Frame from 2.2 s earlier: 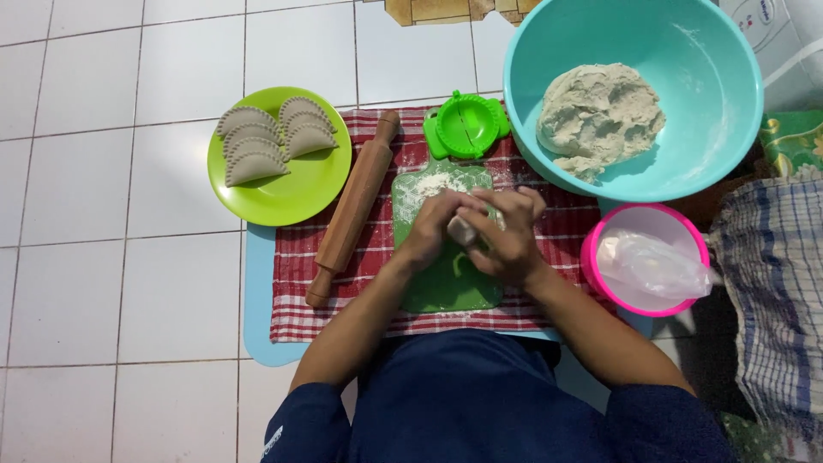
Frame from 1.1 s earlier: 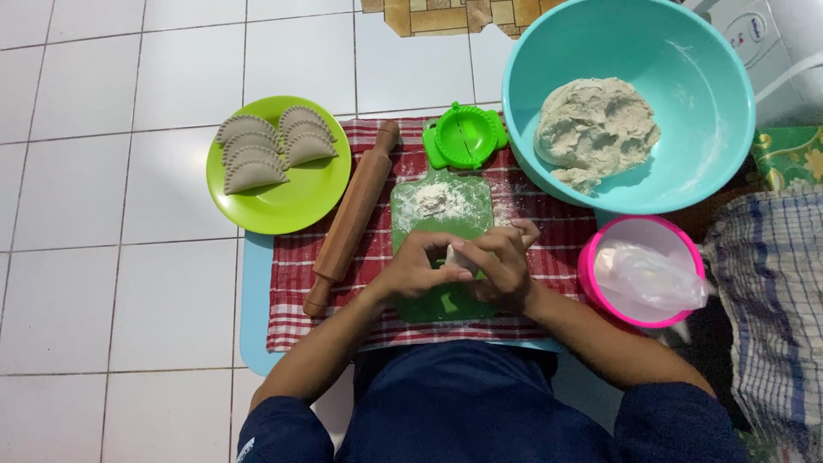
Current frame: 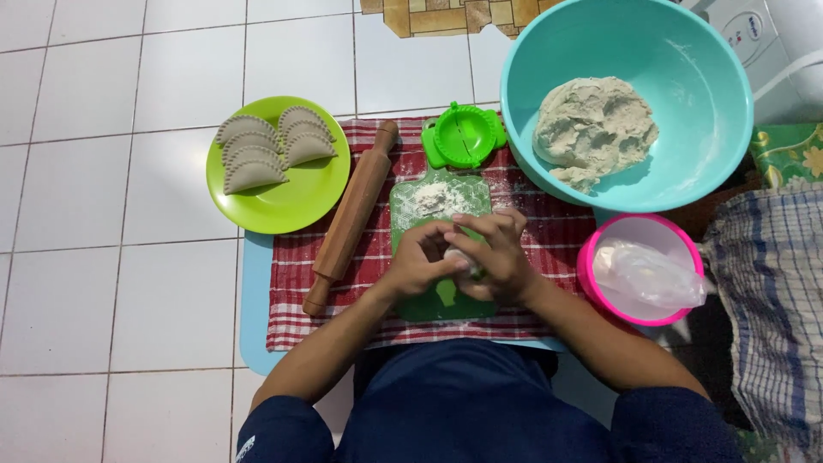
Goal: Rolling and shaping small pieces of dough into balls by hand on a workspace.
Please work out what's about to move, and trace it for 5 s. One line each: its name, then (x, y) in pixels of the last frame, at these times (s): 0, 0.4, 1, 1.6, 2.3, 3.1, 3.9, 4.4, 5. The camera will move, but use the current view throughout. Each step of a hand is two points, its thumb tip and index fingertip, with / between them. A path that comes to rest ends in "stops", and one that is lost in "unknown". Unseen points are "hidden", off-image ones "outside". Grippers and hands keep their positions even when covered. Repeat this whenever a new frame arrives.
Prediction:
small piece of white dough: (460, 261) (458, 256) (463, 268) (457, 264) (459, 258) (457, 258) (460, 235) (468, 245) (468, 233)
left hand: (466, 263)/(463, 233) (469, 269)/(470, 240) (465, 269)/(462, 261) (474, 282)/(477, 249) (471, 270)/(473, 234) (466, 257)/(469, 231) (467, 245)/(460, 221) (464, 252)/(460, 236) (457, 236)/(461, 226)
right hand: (450, 263)/(449, 239) (445, 264)/(445, 239) (448, 271)/(447, 255) (456, 271)/(447, 246) (447, 270)/(447, 240) (450, 265)/(453, 246) (468, 235)/(464, 227) (467, 237)/(467, 246) (461, 239)/(466, 237)

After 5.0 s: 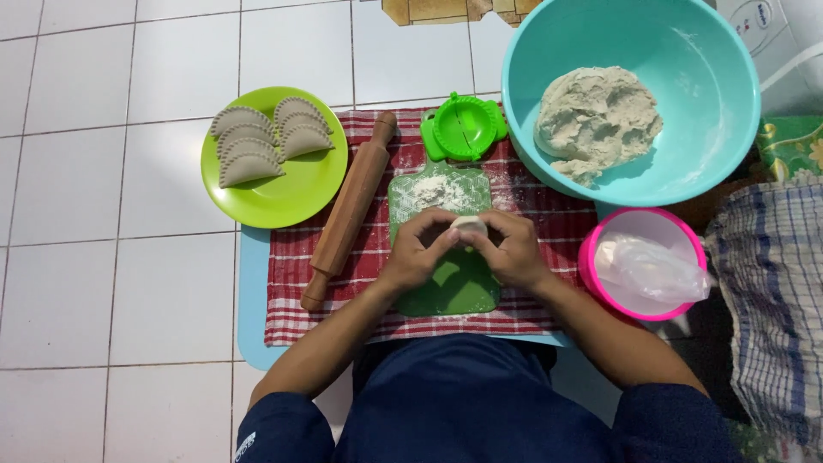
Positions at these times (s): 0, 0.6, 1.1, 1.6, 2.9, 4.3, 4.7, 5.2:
small piece of white dough: (468, 228) (469, 226) (468, 237) (465, 234) (470, 228) (468, 274) (461, 259) (460, 259)
left hand: (458, 231)/(461, 220) (457, 229)/(462, 221) (460, 236)/(462, 232) (460, 233)/(462, 223) (454, 230)/(457, 230) (464, 249)/(450, 274) (458, 244)/(445, 261) (463, 249)/(444, 268)
right hand: (461, 233)/(467, 232) (462, 232)/(467, 228) (472, 236)/(472, 249) (458, 243)/(464, 238) (469, 236)/(469, 225) (463, 252)/(485, 280) (458, 271)/(476, 276) (466, 252)/(477, 273)

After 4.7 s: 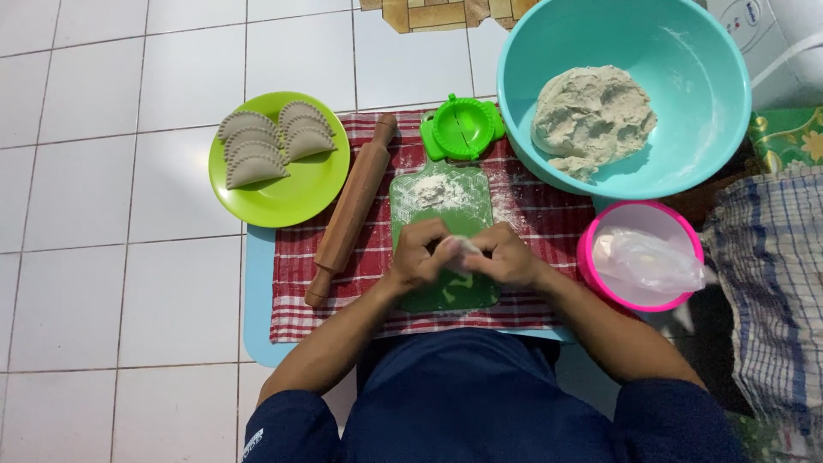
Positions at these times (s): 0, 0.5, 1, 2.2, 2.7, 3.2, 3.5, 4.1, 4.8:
small piece of white dough: (460, 252) (458, 252) (457, 234) (461, 244) (462, 249) (460, 256) (465, 259) (460, 262) (454, 250)
left hand: (457, 237)/(444, 254) (460, 241)/(443, 260) (457, 227)/(459, 224) (471, 249)/(458, 255) (468, 244)/(451, 265) (458, 234)/(445, 260) (460, 239)/(459, 253) (462, 239)/(462, 240) (457, 233)/(453, 237)
right hand: (457, 264)/(475, 269) (465, 245)/(476, 266) (458, 242)/(467, 240) (472, 233)/(485, 256) (471, 234)/(481, 261) (458, 248)/(476, 264) (460, 245)/(481, 265) (461, 239)/(483, 262) (483, 209)/(469, 210)

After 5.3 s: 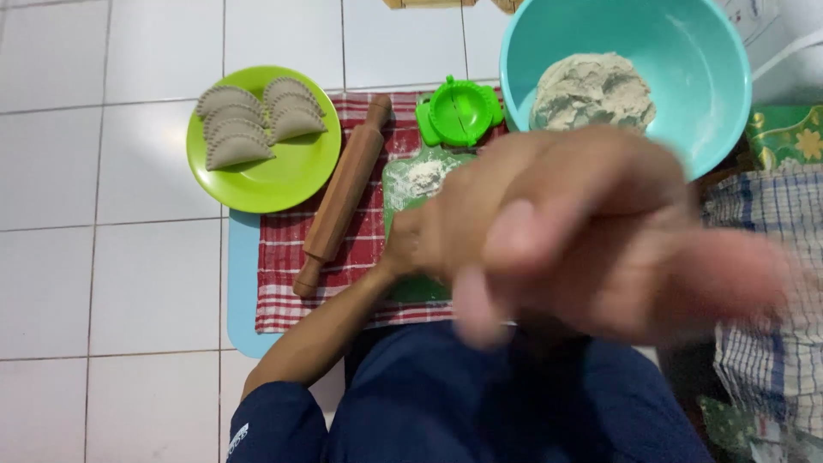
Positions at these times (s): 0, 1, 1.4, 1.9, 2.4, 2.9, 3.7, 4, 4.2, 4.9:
small piece of white dough: hidden hidden (457, 236) (456, 244) (456, 240) (458, 254) (460, 263) (474, 241) (459, 245) (459, 242)
left hand: (462, 240)/(453, 243) (426, 241)/(432, 255) (438, 223)/(438, 223) (451, 236)/(448, 232) (455, 239)/(445, 243) (460, 256)/(440, 275) (453, 249)/(436, 279) (441, 232)/(440, 257) (461, 244)/(463, 246) (458, 243)/(453, 231)
right hand: (783, 274)/(513, 258) (587, 229)/(503, 238) (460, 225)/(469, 188) (454, 248)/(459, 249) (463, 246)/(462, 247) (462, 255)/(475, 279) (458, 266)/(468, 280) (463, 241)/(467, 235) (476, 252)/(459, 236) (468, 243)/(468, 227)

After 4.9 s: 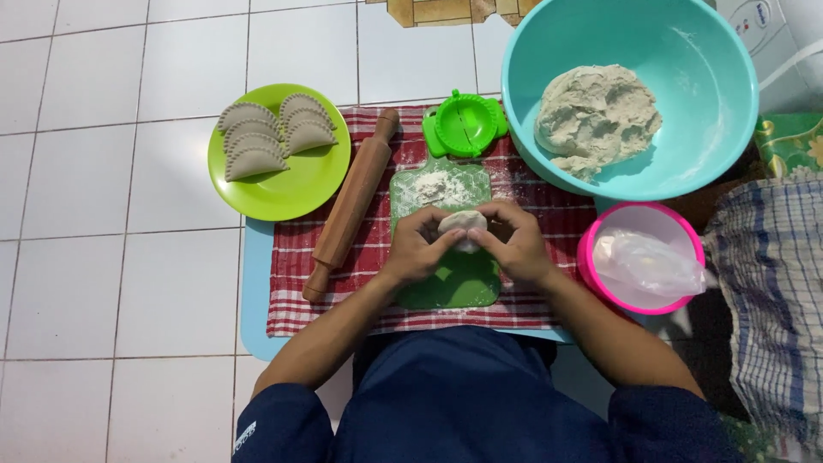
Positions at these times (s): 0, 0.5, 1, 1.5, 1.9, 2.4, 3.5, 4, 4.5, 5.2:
small piece of white dough: (463, 229) (461, 241) (466, 227) (461, 227) (464, 231) (466, 226) (479, 230) (466, 230) (450, 237) (449, 249)
left hand: (462, 230)/(457, 218) (459, 221)/(460, 221) (468, 236)/(466, 215) (464, 232)/(462, 209) (471, 241)/(467, 213) (463, 230)/(461, 210) (466, 246)/(467, 215) (462, 244)/(472, 204) (466, 251)/(465, 218) (468, 270)/(473, 197)
right hand: (472, 230)/(472, 214) (474, 231)/(465, 230) (476, 217)/(471, 205) (474, 225)/(472, 211) (479, 217)/(476, 211) (472, 231)/(475, 208) (484, 229)/(475, 214) (471, 242)/(467, 234) (450, 251)/(463, 224) (448, 259)/(445, 232)

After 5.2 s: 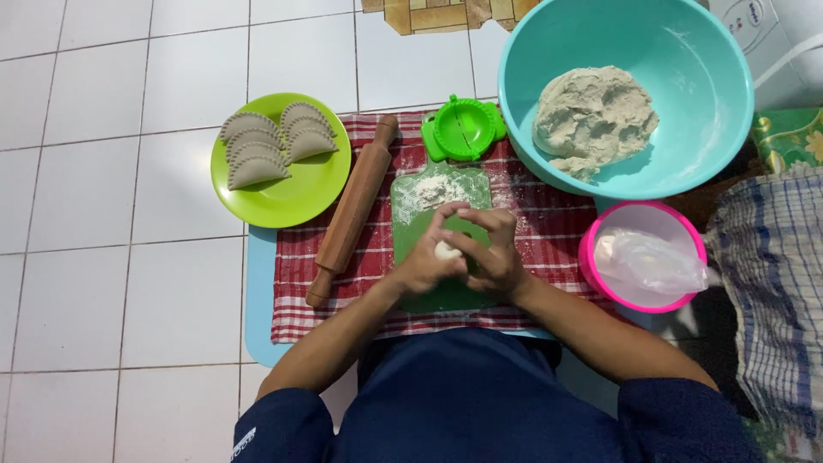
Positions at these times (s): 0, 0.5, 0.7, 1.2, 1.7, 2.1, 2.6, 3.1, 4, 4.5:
small piece of white dough: (447, 251) (458, 246) (455, 244) (455, 249) (464, 250) (464, 251) (461, 246) (467, 249) (460, 241) (459, 241)
left hand: (466, 271)/(469, 199) (472, 254)/(471, 205) (467, 249)/(464, 210) (470, 262)/(473, 209) (473, 267)/(472, 208) (469, 260)/(476, 210) (469, 249)/(471, 208) (467, 237)/(473, 229) (452, 226)/(455, 223) (457, 222)/(456, 227)
right hand: (447, 261)/(443, 234) (451, 254)/(453, 223) (459, 249)/(453, 225) (457, 262)/(448, 241) (461, 264)/(453, 232) (457, 257)/(456, 236) (453, 250)/(461, 225) (453, 250)/(460, 228) (459, 254)/(461, 221) (449, 255)/(457, 222)

